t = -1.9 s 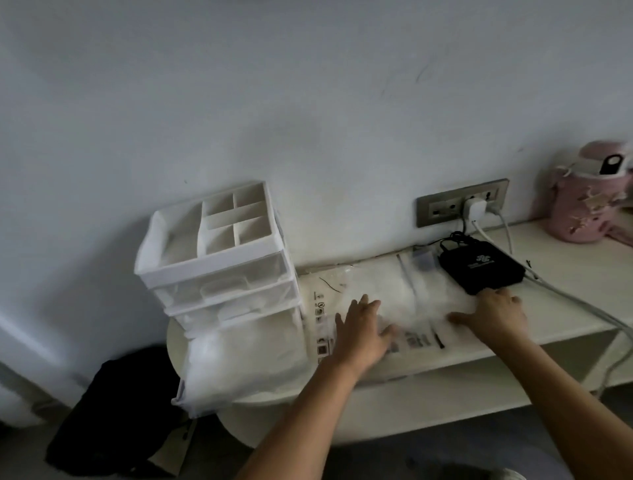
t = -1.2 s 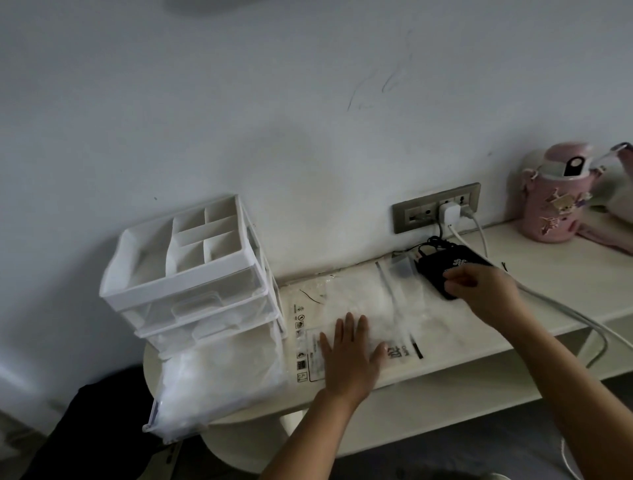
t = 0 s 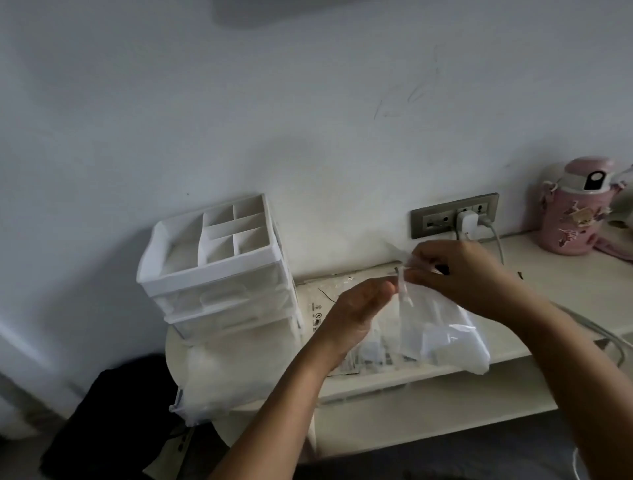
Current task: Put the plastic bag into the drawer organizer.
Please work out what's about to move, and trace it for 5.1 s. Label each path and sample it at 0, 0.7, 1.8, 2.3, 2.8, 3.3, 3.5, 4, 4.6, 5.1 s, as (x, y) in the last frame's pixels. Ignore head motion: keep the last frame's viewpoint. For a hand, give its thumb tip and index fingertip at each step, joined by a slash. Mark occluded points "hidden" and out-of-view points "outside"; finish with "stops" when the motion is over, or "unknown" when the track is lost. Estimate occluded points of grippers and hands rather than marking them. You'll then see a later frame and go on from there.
thin clear plastic bag: (437, 322) (326, 332) (239, 363) (247, 367) (250, 372) (249, 369) (249, 367) (253, 365) (240, 368) (240, 368)
left hand: (398, 286)/(404, 286) (299, 315)/(300, 322) (215, 348)/(203, 361) (237, 367)/(234, 361) (246, 377)/(225, 350) (245, 371)/(234, 352) (245, 390)/(228, 349) (233, 380)/(228, 353) (357, 315)/(346, 318) (395, 339)/(363, 310)
right hand: (401, 273)/(410, 280) (361, 302)/(365, 280) (244, 355)/(223, 349) (242, 378)/(223, 359) (262, 337)/(253, 343) (254, 368)/(260, 373) (267, 364)/(261, 347) (264, 351)/(260, 332) (438, 309)/(436, 313) (416, 306)/(414, 305)

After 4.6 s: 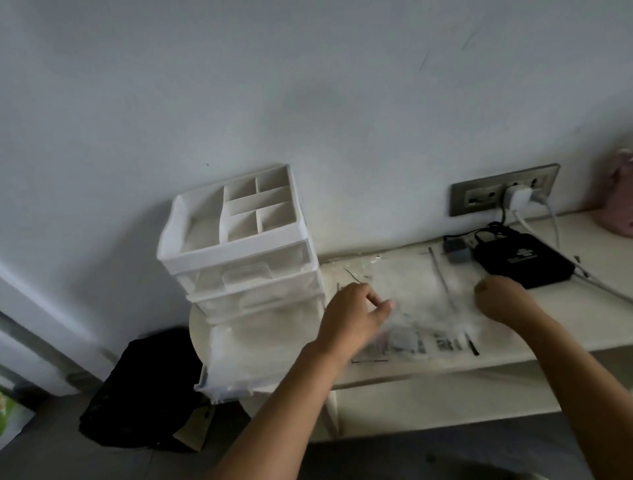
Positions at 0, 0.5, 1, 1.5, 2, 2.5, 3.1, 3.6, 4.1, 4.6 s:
thin clear plastic bag: hidden (453, 297) (494, 263) (470, 336) (323, 329) (271, 345) (280, 342) (279, 346) (291, 344) (263, 348)
left hand: (394, 301)/(380, 302) (438, 329)/(397, 293) (447, 299)/(404, 279) (437, 308)/(434, 293) (282, 290)/(292, 306) (249, 303)/(239, 330) (248, 322)/(251, 328) (278, 362)/(255, 325) (270, 357)/(260, 338) (392, 299)/(379, 305)
right hand: (484, 297)/(480, 300) (459, 293)/(456, 290) (489, 250)/(482, 229) (441, 278)/(425, 271) (356, 273)/(365, 287) (270, 330)/(241, 340) (270, 352)/(254, 344) (290, 356)/(268, 322) (306, 309)/(285, 304) (482, 288)/(478, 288)

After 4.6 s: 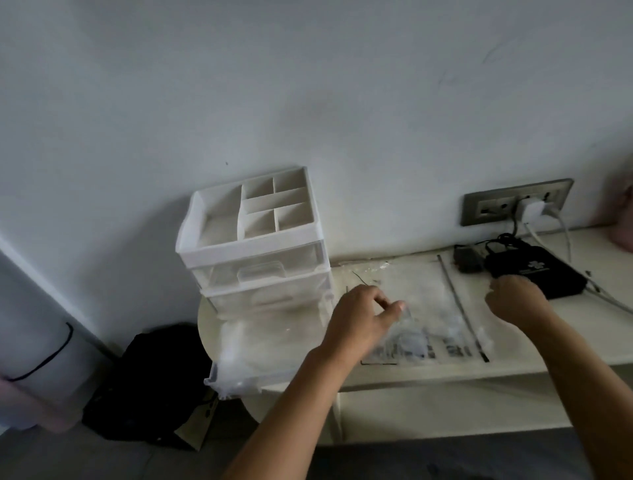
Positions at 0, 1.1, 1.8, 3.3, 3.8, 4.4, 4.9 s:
thin clear plastic bag: hidden (518, 238) (484, 350) (285, 342) (290, 344) (298, 344) (271, 347)
left hand: (405, 304)/(391, 309) (445, 317)/(422, 301) (456, 327)/(471, 327) (266, 313)/(259, 309) (291, 352)/(269, 317) (288, 363)/(263, 319) (385, 287)/(370, 310)
right hand: (493, 298)/(489, 298) (521, 257)/(502, 237) (482, 296)/(430, 275) (281, 349)/(266, 329) (307, 339)/(292, 316) (318, 330)/(303, 299) (494, 297)/(493, 298)

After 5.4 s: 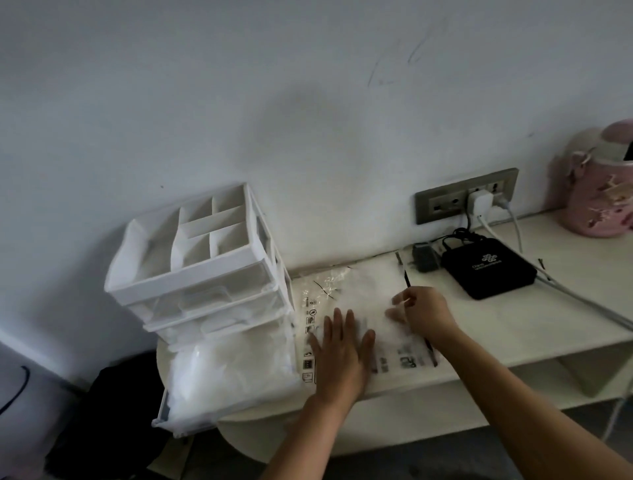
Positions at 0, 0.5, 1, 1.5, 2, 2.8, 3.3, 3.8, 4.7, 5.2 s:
thin clear plastic bag: (388, 315) (423, 306) (452, 294) (416, 261) (261, 344) (242, 364) (239, 368) (248, 370) (232, 374) hidden
thin clear plastic bag: hidden hidden hidden hidden hidden hidden hidden hidden (415, 305) (455, 301)
left hand: (371, 333)/(347, 307) (378, 336)/(347, 305) (436, 346)/(416, 307) (340, 252)/(381, 281) (252, 318)/(257, 330) (218, 354)/(223, 343) (249, 387)/(211, 346) (230, 381)/(211, 354) (390, 347)/(362, 316) (387, 344)/(362, 316)
right hand: (385, 310)/(393, 304) (421, 293)/(426, 280) (439, 262)/(448, 279) (378, 257)/(381, 261) (308, 345)/(273, 333) (231, 372)/(234, 372) (249, 356)/(265, 311) (288, 314)/(284, 317) (403, 324)/(416, 312) (451, 299)/(454, 302)

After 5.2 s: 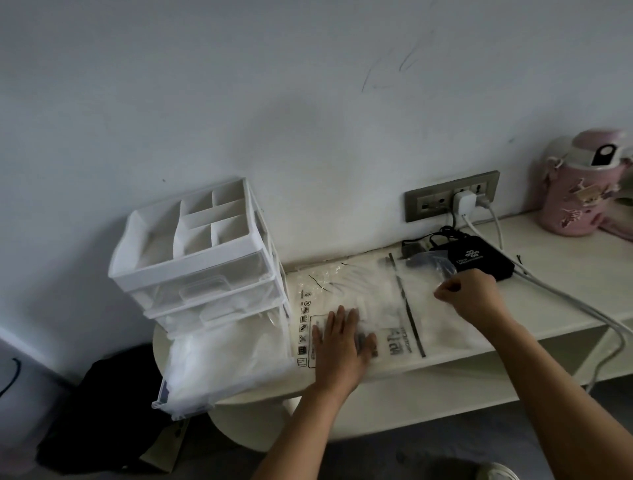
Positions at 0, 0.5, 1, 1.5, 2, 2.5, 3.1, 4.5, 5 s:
thin clear plastic bag: (440, 292) (378, 311) (335, 338) (231, 346) (214, 360) (224, 357) (226, 355) (231, 358) (231, 358)
left hand: (377, 331)/(354, 306) (333, 265)/(375, 299) (315, 325)/(316, 319) (222, 303)/(218, 315) (196, 325)/(181, 346) (222, 346)/(226, 344) (244, 376)/(208, 334) (367, 327)/(347, 300) (366, 327)/(343, 299)
right hand: (436, 291)/(440, 293) (390, 311)/(385, 307) (352, 327)/(346, 327) (271, 304)/(263, 298) (223, 356)/(228, 347) (229, 359)/(232, 355) (232, 339)/(247, 310) (384, 313)/(382, 294) (393, 299)/(393, 298)

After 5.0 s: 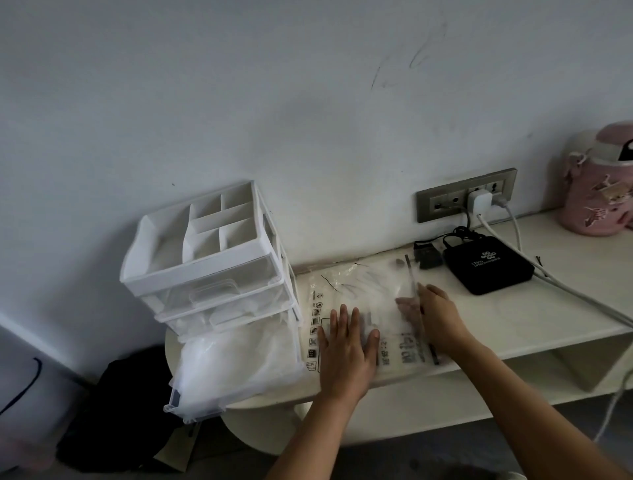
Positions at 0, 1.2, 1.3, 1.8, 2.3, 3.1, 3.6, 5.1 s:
thin clear plastic bag: (386, 315) (384, 308) (388, 308) (363, 295) (315, 283) (252, 348) (237, 350) (252, 361)
thin clear plastic bag: hidden (430, 323) (433, 330) (400, 297) (415, 299) (381, 300) stops
left hand: (377, 333)/(353, 302) (362, 294)/(367, 298) (361, 291)/(364, 298) (333, 298)/(339, 293) (293, 251)/(307, 243) (202, 308)/(207, 312) (202, 327)/(201, 330) (246, 357)/(230, 338)
right hand: (404, 303)/(404, 301) (361, 308)/(370, 303) (362, 315)/(371, 307) (386, 313)/(386, 298) (393, 313)/(389, 300) (284, 301)/(303, 287) (224, 350)/(200, 342) (254, 328)/(257, 333)

